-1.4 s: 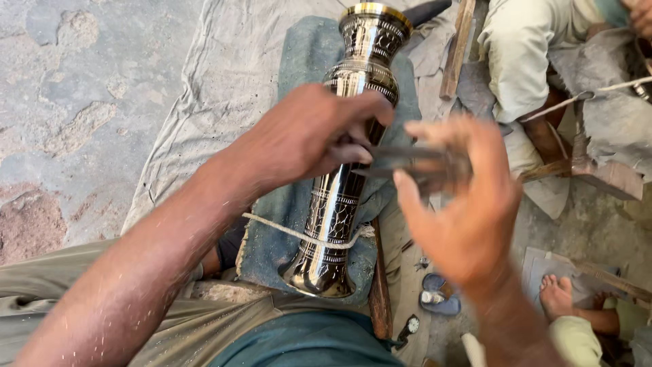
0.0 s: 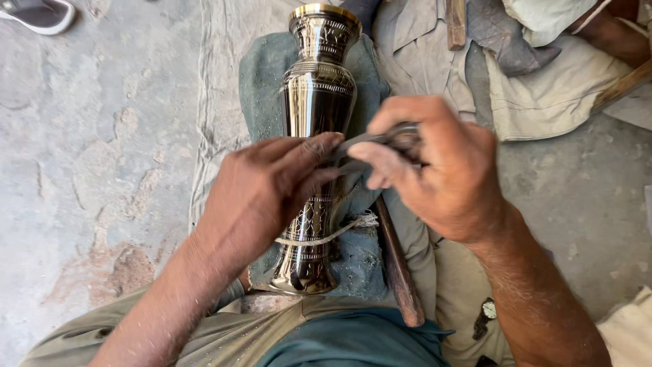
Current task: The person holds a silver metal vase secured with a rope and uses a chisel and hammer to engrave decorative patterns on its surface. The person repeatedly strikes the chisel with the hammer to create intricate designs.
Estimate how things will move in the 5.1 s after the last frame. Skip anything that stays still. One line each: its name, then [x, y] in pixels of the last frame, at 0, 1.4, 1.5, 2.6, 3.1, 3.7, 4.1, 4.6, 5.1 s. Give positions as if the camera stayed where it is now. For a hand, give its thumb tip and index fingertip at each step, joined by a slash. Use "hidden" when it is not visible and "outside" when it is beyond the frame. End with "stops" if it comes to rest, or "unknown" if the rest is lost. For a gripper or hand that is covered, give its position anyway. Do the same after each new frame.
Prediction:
metal divider compass: [369, 146] [356, 167] [359, 159] [364, 159] [390, 191] [315, 172] [288, 178] [383, 216] [428, 135]
dark wooden mallet stick: [399, 263] [440, 238] [480, 221] [364, 273] stops
left hand: [333, 177]/[332, 137] [322, 174]/[334, 151] [323, 174]/[332, 151] [327, 172]/[334, 151] [337, 159]/[359, 158] [314, 188]/[306, 171] [311, 190]/[296, 175] [358, 184]/[355, 160] [324, 300]/[336, 284]
right hand: [362, 145]/[378, 120] [431, 266]/[436, 208] [459, 273]/[470, 203] [400, 218]/[415, 183] [379, 189]/[389, 158] [348, 183]/[319, 193] [287, 163]/[274, 163] [369, 216]/[408, 214] [424, 137]/[470, 117]

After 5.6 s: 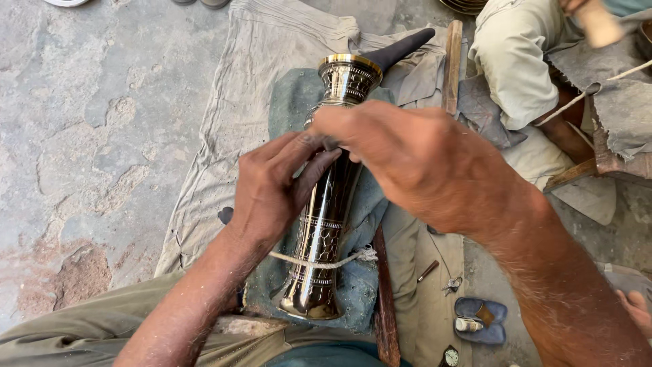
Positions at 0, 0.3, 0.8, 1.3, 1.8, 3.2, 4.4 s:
metal divider compass: [326, 141] [324, 142] [321, 144] [375, 165] [388, 129] [405, 148] [385, 126]
dark wooden mallet stick: [385, 301] [385, 301] [385, 301] [385, 301] [503, 249] [386, 291] [386, 291]
left hand: [329, 160]/[327, 134] [335, 169]/[331, 148] [338, 161]/[333, 144] [349, 156]/[360, 144] [356, 154]/[342, 139] [360, 147]/[363, 148] [343, 140]/[344, 129]
right hand: [355, 145]/[328, 114] [346, 147]/[300, 116] [336, 123]/[296, 103] [386, 301]/[386, 258] [464, 293]/[478, 236] [405, 151]/[416, 121] [370, 112]/[382, 77]

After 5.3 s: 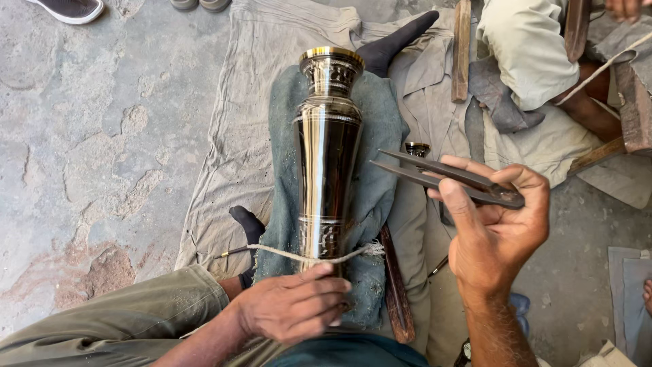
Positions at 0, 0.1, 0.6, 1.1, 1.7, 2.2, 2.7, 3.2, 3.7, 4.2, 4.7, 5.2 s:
metal divider compass: [450, 179] [455, 173] [431, 147] [305, 137] [315, 131] [322, 126] [352, 134] [373, 140] [383, 125] [371, 115] [371, 106] [376, 120]
dark wooden mallet stick: [395, 285] [395, 285] [395, 285] [395, 285] [395, 285] [395, 285] [395, 285] [395, 285] [395, 285] [494, 125] [461, 229] [390, 293]
left hand: [333, 320]/[337, 306] [328, 318]/[330, 306] [336, 306]/[336, 291] [315, 153]/[311, 131] [309, 159]/[302, 145] [327, 150]/[321, 132] [336, 143]/[338, 139] [345, 148]/[342, 141] [341, 149]/[345, 130] [337, 142]/[335, 122] [339, 142]/[329, 123] [337, 145]/[338, 124]
right hand: [452, 179]/[494, 173] [454, 175]/[496, 166] [430, 150]/[467, 134] [324, 147]/[291, 109] [305, 145]/[254, 113] [352, 131]/[331, 105] [344, 167]/[360, 111] [373, 143]/[377, 103] [399, 305]/[400, 249] [476, 232]/[542, 149] [444, 278]/[467, 243] [396, 145]/[419, 98]

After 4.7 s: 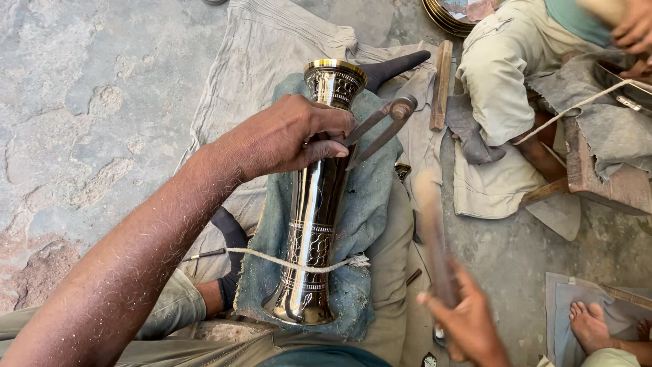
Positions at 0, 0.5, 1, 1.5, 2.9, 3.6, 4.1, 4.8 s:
metal divider compass: [382, 126] [384, 140] [401, 183] [348, 148] [453, 242] [429, 244] [435, 221] [374, 191]
dark wooden mallet stick: [437, 250] [372, 308] stops
left hand: [347, 156]/[338, 137] [346, 159]/[347, 139] [353, 157]/[361, 159] [331, 176]/[323, 163] [316, 327]/[321, 309] [307, 316]/[310, 301] [315, 327]/[326, 316] [344, 214]/[345, 193]
right hand: [417, 295]/[438, 263] [407, 166]/[434, 127] [390, 188]/[406, 158] [354, 177]/[355, 175] [465, 243]/[494, 236] [439, 243]/[466, 232] [439, 229]/[467, 219] [377, 207]/[389, 174]

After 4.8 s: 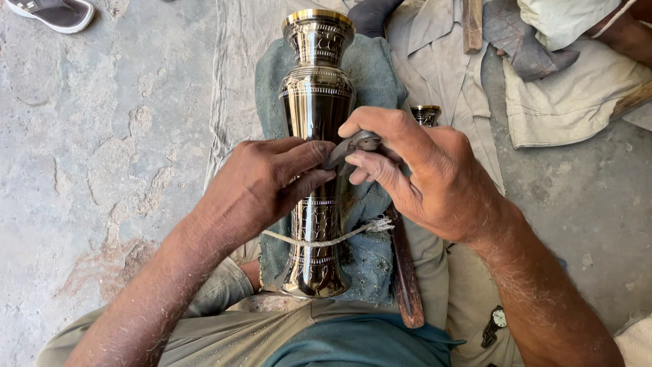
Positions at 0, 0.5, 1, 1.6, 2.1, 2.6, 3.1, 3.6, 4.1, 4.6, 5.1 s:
metal divider compass: [351, 148] [353, 139] [349, 172] [346, 168] [374, 154] [350, 131] [346, 121] [351, 124] [380, 157] [342, 137] [310, 172]
dark wooden mallet stick: [404, 268] [404, 268] [404, 268] [404, 268] [404, 268] [523, 189] [471, 96] [445, 238] [394, 272] stops
left hand: [329, 180]/[327, 156] [329, 177]/[325, 153] [335, 174]/[347, 161] [340, 171]/[338, 162] [333, 172]/[340, 149] [329, 168]/[322, 150] [327, 163]/[322, 144] [330, 166]/[322, 147] [340, 166]/[350, 149] [333, 165]/[337, 150] [316, 188]/[306, 159]
right hand: [355, 166]/[354, 125] [363, 150]/[360, 111] [327, 192]/[335, 160] [321, 186]/[317, 151] [408, 283]/[407, 221] [468, 264]/[491, 183] [479, 192]/[521, 64] [438, 266]/[455, 222] [376, 178]/[384, 133] [340, 121]/[346, 112] [320, 151]/[296, 172]

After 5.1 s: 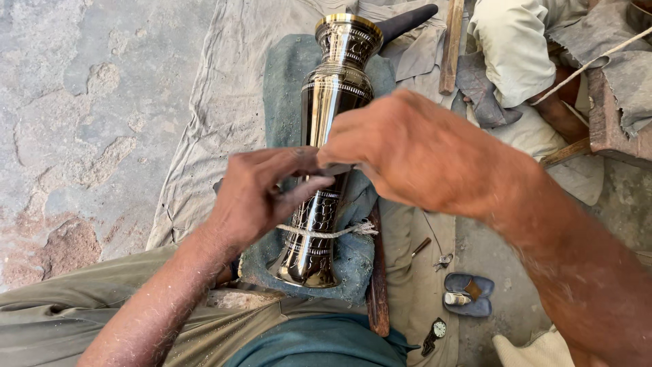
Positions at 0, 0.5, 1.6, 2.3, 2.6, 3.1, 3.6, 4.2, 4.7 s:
metal divider compass: [328, 166] [386, 150] [396, 104] [287, 105] [318, 101] [371, 95] [369, 110] [368, 65] [374, 64]
dark wooden mallet stick: [378, 275] [378, 275] [378, 275] [378, 275] [378, 275] [378, 275] [378, 275] [478, 60] [509, 177]
left hand: [325, 183]/[319, 154] [335, 143]/[345, 118] [337, 212]/[335, 182] [317, 140]/[308, 129] [316, 137]/[306, 123] [340, 121]/[335, 106] [345, 120]/[350, 96] [346, 111]/[345, 86] [346, 110]/[349, 81]
right hand: [350, 147]/[321, 162] [363, 144]/[390, 88] [401, 109]/[409, 74] [302, 121]/[239, 93] [298, 119]/[240, 95] [378, 108]/[381, 61] [373, 290]/[388, 234] [499, 171]/[546, 74] [454, 234]/[495, 190]

